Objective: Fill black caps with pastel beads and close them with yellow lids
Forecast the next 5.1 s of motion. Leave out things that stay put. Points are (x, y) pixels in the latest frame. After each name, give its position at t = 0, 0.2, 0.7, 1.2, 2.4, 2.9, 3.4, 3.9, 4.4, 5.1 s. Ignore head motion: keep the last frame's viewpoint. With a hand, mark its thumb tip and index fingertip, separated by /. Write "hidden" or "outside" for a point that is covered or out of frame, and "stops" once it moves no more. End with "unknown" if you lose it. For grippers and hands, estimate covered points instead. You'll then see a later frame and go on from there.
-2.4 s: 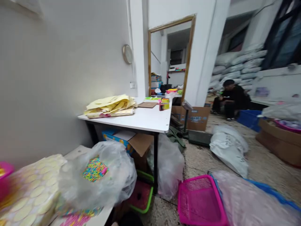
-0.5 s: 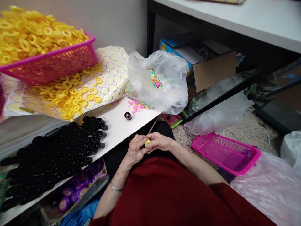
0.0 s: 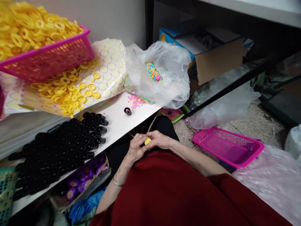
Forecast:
black cap: hidden hidden hidden (129, 131) (118, 118) stops
yellow flip lid: (148, 141) (148, 141) (146, 138) (131, 126) (115, 115) stops
yellow flip lid: (96, 95) (96, 95) (96, 95) (96, 95) hidden hidden (116, 106) (132, 114) (132, 109) (127, 110)
yellow flip lid: (88, 94) (88, 94) (88, 94) (88, 94) hidden hidden (124, 102) (143, 144) hidden hidden
left hand: (151, 145)/(151, 140) (152, 144)/(153, 139) (150, 141)/(148, 135) (135, 128)/(130, 125) (101, 99)/(100, 99) (95, 102)/(99, 101) (113, 105)/(114, 105) (130, 113)/(130, 114) (125, 114)/(124, 114) (125, 111)/(128, 112)
right hand: (146, 148)/(144, 141) (147, 147)/(145, 140) (141, 141)/(140, 139) (143, 119)/(144, 121) (142, 103)/(141, 105) (145, 116)/(148, 119) (130, 115)/(127, 104) (134, 117)/(130, 115) (132, 112)/(131, 110) (128, 112)/(128, 111)

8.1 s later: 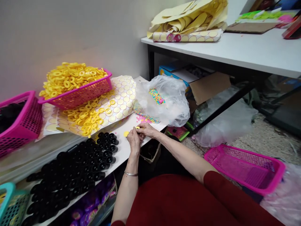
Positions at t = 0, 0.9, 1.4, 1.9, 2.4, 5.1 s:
black cap: (138, 131) (151, 142) (160, 152) hidden hidden hidden
yellow flip lid: (138, 128) (149, 136) (160, 149) (168, 159) (169, 169) hidden
left hand: (134, 126)/(138, 132) (156, 142)/(151, 132) (166, 154)/(162, 145) (170, 163)/(171, 155) (173, 170)/(174, 164) (134, 149)/(134, 143)
right hand: (134, 130)/(136, 131) (147, 136)/(149, 136) (166, 149)/(164, 147) (170, 166)/(160, 153) (169, 173)/(163, 163) unknown

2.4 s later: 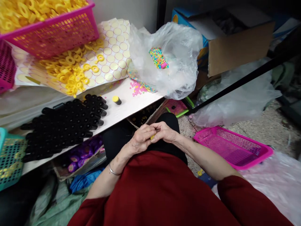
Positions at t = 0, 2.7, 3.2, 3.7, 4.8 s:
left hand: (156, 138)/(159, 133) (123, 116)/(123, 110) (123, 117)/(123, 111) (119, 108)/(120, 109) (134, 119)/(138, 117)

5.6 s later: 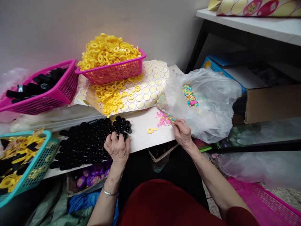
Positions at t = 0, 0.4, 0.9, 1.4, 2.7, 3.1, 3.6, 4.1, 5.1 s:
small pink scoop: (193, 102) (193, 102) (191, 102) (192, 100) hidden (197, 100) (180, 114) (195, 100) (194, 102)
black cap: hidden hidden (166, 133) (166, 126) (165, 128) (174, 119) (174, 117) (152, 115) (150, 115)
left hand: (128, 137)/(123, 136) (129, 137)/(128, 134) (164, 136)/(166, 133) (166, 128)/(165, 122) (166, 130)/(164, 125) (177, 122)/(174, 116) (178, 122)/(178, 116) (155, 118)/(154, 113) (141, 128)/(137, 127)
right hand: (173, 125)/(170, 125) (176, 124)/(173, 126) (187, 105)/(189, 105) (188, 102)/(188, 102) (188, 103)/(185, 103) (193, 102)/(192, 101) (179, 115)/(177, 116) (194, 102)/(192, 102) (190, 106)/(192, 103)

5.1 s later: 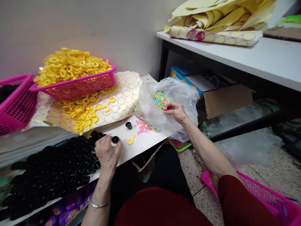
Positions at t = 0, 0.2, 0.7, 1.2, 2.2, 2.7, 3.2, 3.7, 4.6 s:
small pink scoop: (166, 109) (157, 124) (149, 128) (169, 109) (165, 108) (165, 108) (148, 130) (164, 112) (166, 107)
black cap: (115, 139) (138, 135) (143, 134) (117, 134) (120, 132) stops
black cap: hidden hidden hidden hidden (109, 134) (134, 133) (144, 134) (142, 140) (126, 132)
left hand: (120, 140)/(117, 139) (141, 136)/(139, 133) (149, 136)/(149, 131) (125, 134)/(122, 131) (110, 136)/(109, 133) (138, 134)/(135, 129) (146, 136)/(147, 132) (143, 143)/(144, 138) (104, 139)/(104, 136)
right hand: (164, 112)/(165, 109) (156, 126)/(156, 122) (152, 130)/(147, 131) (167, 111)/(167, 111) (164, 110)/(164, 109) (164, 110)/(165, 108) (152, 130)/(147, 132) (163, 114)/(161, 113) (163, 110)/(164, 108)

